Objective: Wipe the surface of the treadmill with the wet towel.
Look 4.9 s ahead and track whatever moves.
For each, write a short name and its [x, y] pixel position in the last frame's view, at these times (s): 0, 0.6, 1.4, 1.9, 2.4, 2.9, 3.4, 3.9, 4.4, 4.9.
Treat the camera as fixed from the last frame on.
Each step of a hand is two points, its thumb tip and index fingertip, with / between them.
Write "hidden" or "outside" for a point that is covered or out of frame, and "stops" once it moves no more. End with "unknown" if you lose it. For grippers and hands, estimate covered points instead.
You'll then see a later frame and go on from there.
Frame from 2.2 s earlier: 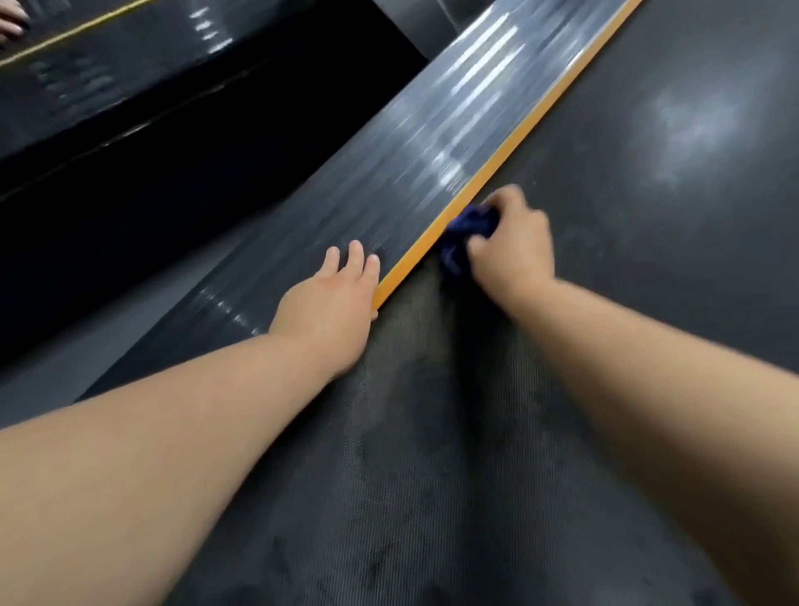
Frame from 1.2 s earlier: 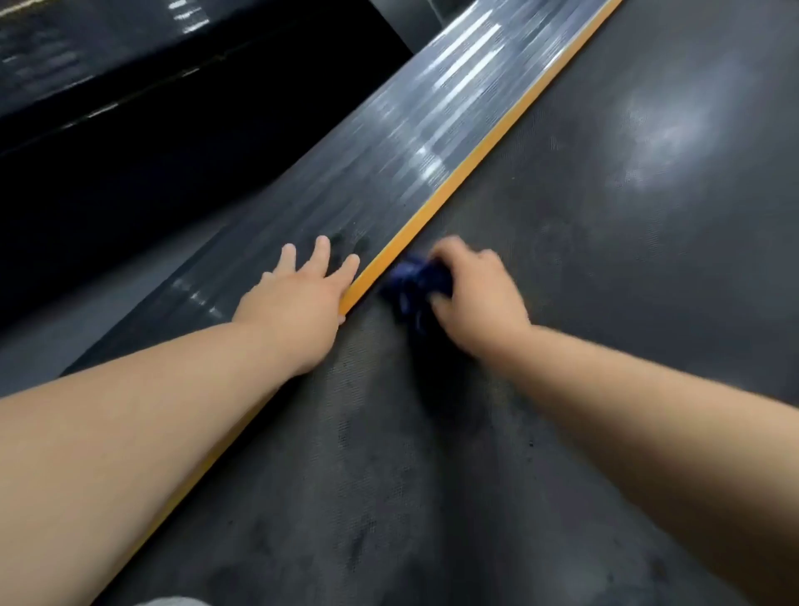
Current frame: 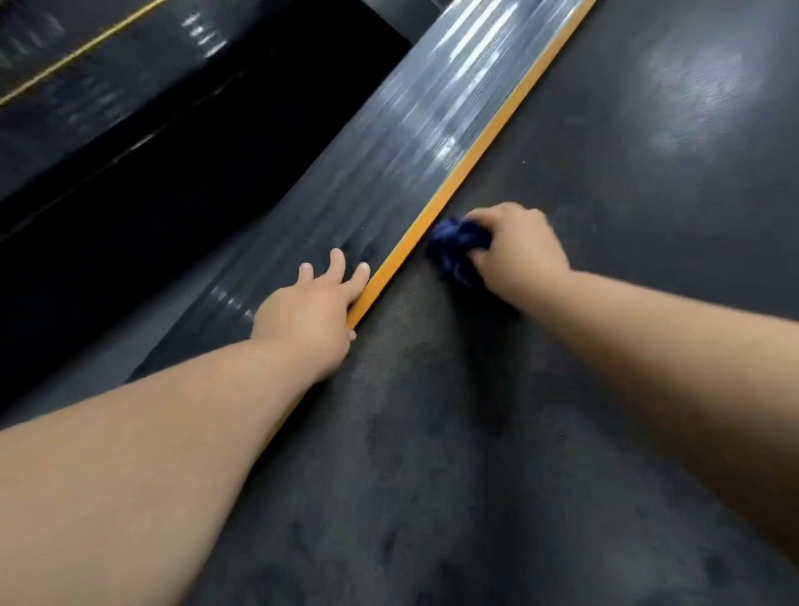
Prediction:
blue towel: [457, 246] [460, 264] [317, 425] [300, 429] [355, 362] [384, 393] [391, 433] [417, 419] [414, 430] [459, 445]
left hand: [349, 322]/[365, 253] [353, 331]/[359, 262] [302, 364]/[306, 305] [302, 369]/[314, 304] [303, 367]/[316, 303] [304, 368]/[318, 300] [334, 396]/[359, 346] [360, 462]/[378, 370] [363, 460]/[378, 368] [406, 484]/[407, 378]
right hand: [480, 245]/[460, 226] [478, 266]/[466, 239] [328, 417]/[311, 385] [308, 426]/[295, 395] [360, 373]/[371, 349] [380, 411]/[394, 377] [392, 445]/[392, 427] [427, 434]/[428, 416] [423, 446]/[422, 434] [469, 460]/[467, 441]

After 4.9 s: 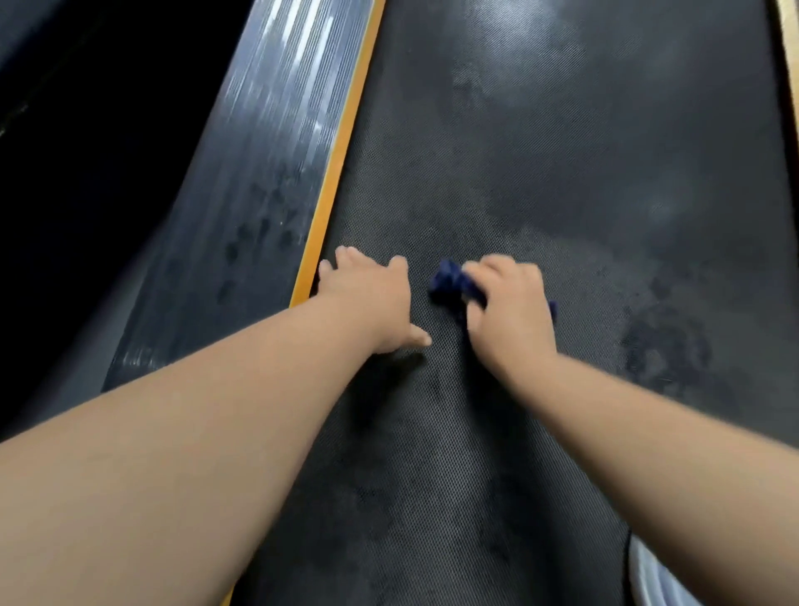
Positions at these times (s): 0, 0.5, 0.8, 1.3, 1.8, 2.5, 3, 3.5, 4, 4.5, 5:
blue towel: [458, 286] [476, 281] [493, 237] [504, 225] [514, 238] [538, 228] [561, 254] [582, 241] [591, 248] [600, 265] [619, 324]
left hand: [431, 332]/[393, 256] [452, 324]/[416, 238] [457, 321]/[413, 238] [452, 325]/[416, 238] [450, 326]/[415, 237] [487, 332]/[477, 239] [485, 334]/[477, 242] [482, 332]/[477, 240] [535, 333]/[522, 241] [556, 348]/[523, 244] [550, 346]/[520, 247]
right hand: [471, 291]/[463, 281] [491, 288]/[477, 277] [508, 234]/[492, 224] [523, 227]/[508, 213] [530, 236]/[514, 221] [557, 242]/[558, 220] [585, 272]/[580, 261] [610, 256]/[601, 244] [626, 258]/[608, 251] [623, 268]/[613, 252] [621, 339]/[634, 304]

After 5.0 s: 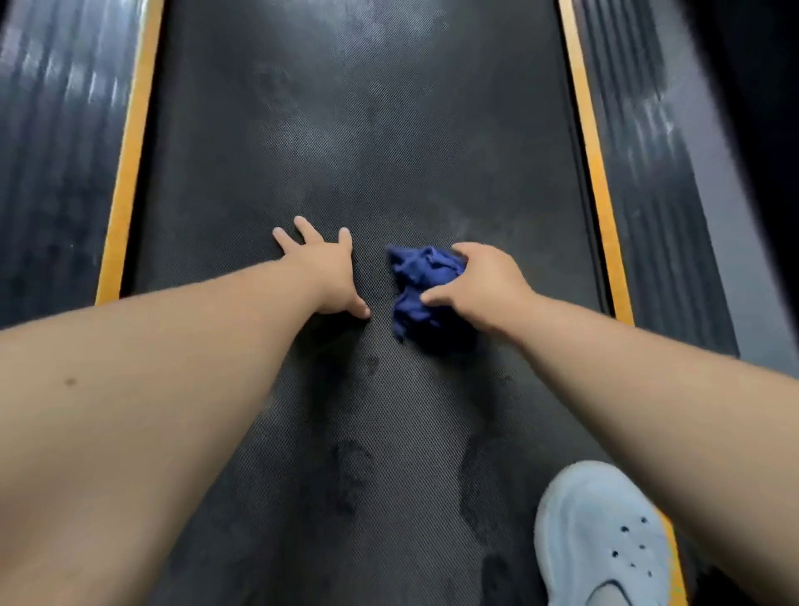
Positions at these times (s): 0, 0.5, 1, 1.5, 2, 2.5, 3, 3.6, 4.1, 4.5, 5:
blue towel: [426, 285] [483, 220] [458, 232] [452, 238] [420, 251] [445, 250] [468, 265] [473, 200] [470, 200] [488, 242] [510, 252]
left hand: [373, 316]/[339, 229] [473, 190]/[471, 196] [404, 195]/[412, 199] [422, 251]/[421, 209] [397, 315]/[359, 225] [401, 314]/[362, 224] [400, 317]/[364, 227] [417, 336]/[401, 236] [418, 338]/[403, 233] [457, 335]/[440, 233] [463, 318]/[454, 223]
right hand: [422, 298]/[441, 263] [503, 233]/[494, 209] [492, 226]/[482, 220] [497, 258]/[487, 237] [410, 263]/[403, 255] [448, 249]/[435, 250] [487, 276]/[469, 254] [480, 208]/[479, 188] [477, 215]/[473, 198] [511, 259]/[499, 240] [536, 282]/[518, 256]

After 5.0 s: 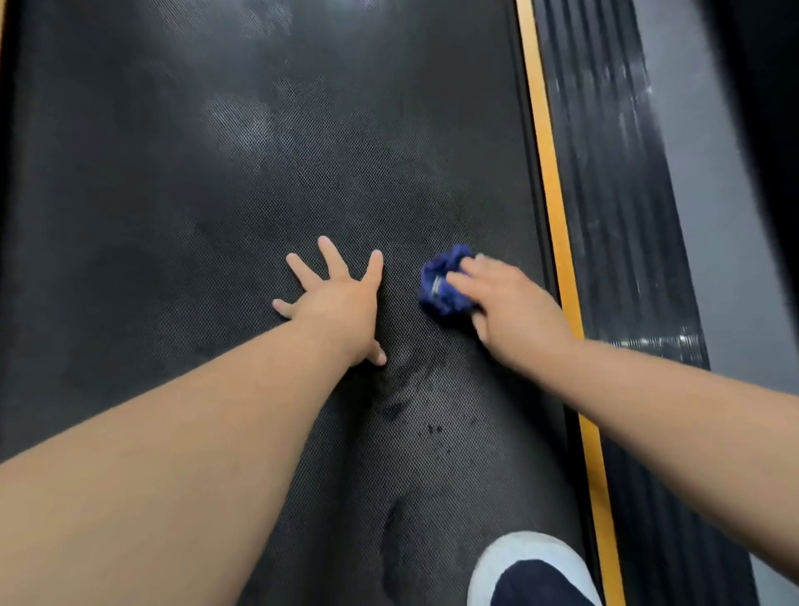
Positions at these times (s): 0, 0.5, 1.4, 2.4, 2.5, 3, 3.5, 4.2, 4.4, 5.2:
blue towel: [446, 281] [469, 289] [498, 228] [505, 296] [496, 225] [487, 349] [439, 347] [422, 365] [493, 353] [532, 423]
left hand: [388, 364]/[379, 250] [418, 367]/[403, 247] [430, 349]/[399, 247] [423, 353]/[402, 246] [420, 352]/[403, 246] [392, 366]/[381, 258] [373, 377]/[350, 272] [369, 399]/[362, 289] [404, 444]/[412, 323] [410, 449]/[419, 331]
right hand: [476, 316]/[455, 286] [501, 319]/[483, 293] [520, 246]/[511, 236] [532, 321]/[516, 301] [519, 257]/[505, 227] [512, 374]/[484, 348] [453, 376]/[436, 351] [435, 394]/[417, 363] [514, 380]/[499, 340] [548, 450]/[536, 429]

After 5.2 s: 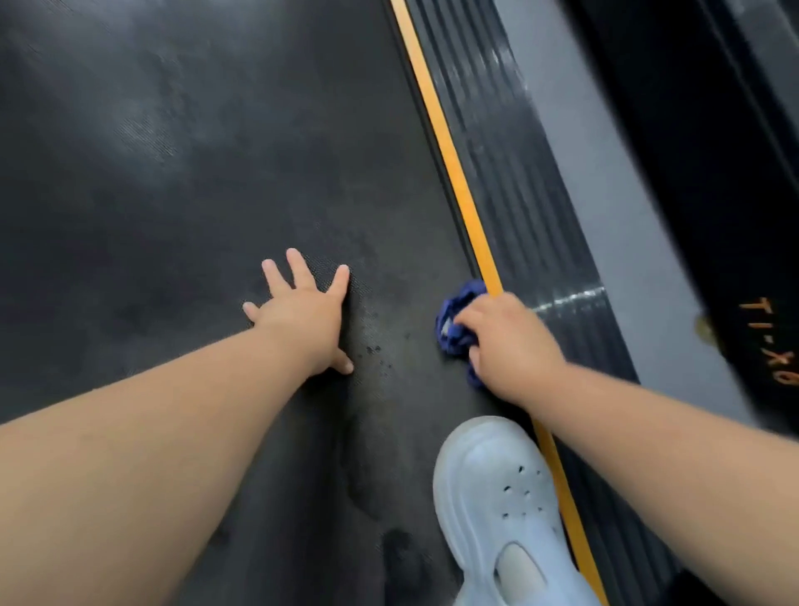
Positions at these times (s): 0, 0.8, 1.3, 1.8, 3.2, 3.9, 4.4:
blue towel: [459, 321] [431, 326] [424, 296] [417, 324] [456, 286] [485, 354] [494, 366]
left hand: [356, 368]/[345, 261] [357, 371]/[347, 262] [357, 369]/[347, 262] [356, 366]/[345, 259] [453, 314]/[452, 268] [473, 391]/[487, 367] [487, 399]/[493, 379]
right hand: [475, 339]/[463, 326] [442, 349]/[423, 325] [432, 310]/[422, 292] [428, 348]/[413, 321] [547, 305]/[546, 268] [542, 307]/[541, 271] [541, 307]/[542, 271]

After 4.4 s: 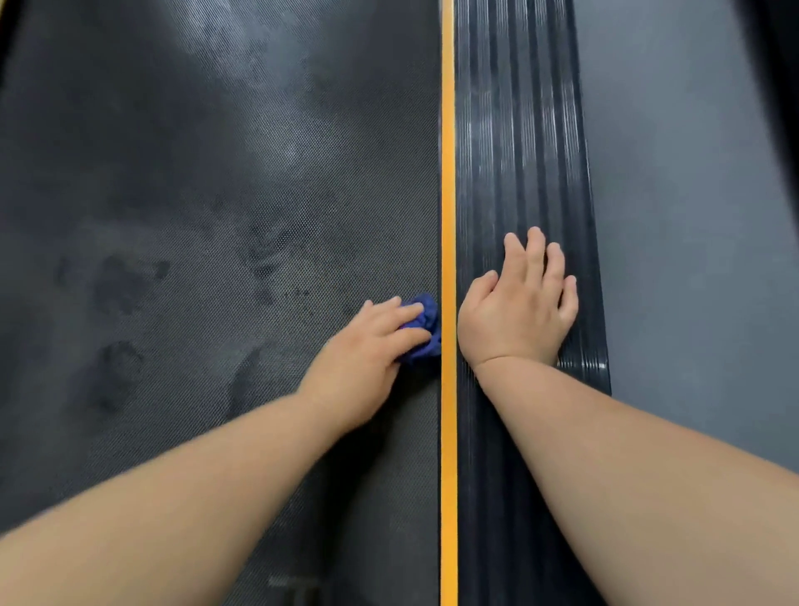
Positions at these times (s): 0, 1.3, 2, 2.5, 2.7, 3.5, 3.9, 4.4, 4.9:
blue towel: [419, 327] [381, 284] [317, 258] [290, 278] [277, 329] [236, 341] [227, 282] [196, 321] [158, 326]
left hand: [394, 357]/[418, 344] [360, 291]/[390, 269] [260, 298]/[247, 239] [259, 295]/[248, 240] [251, 287]/[247, 237] [206, 284]/[198, 234] [198, 284]/[194, 233] [183, 289]/[192, 236] [137, 290]/[123, 233]
right hand: [494, 277]/[514, 239] [490, 284]/[487, 262] [326, 272]/[322, 236] [292, 285]/[298, 263] [285, 328]/[279, 309] [255, 336]/[237, 321] [231, 279]/[229, 262] [200, 320]/[207, 301] [166, 325]/[164, 308]

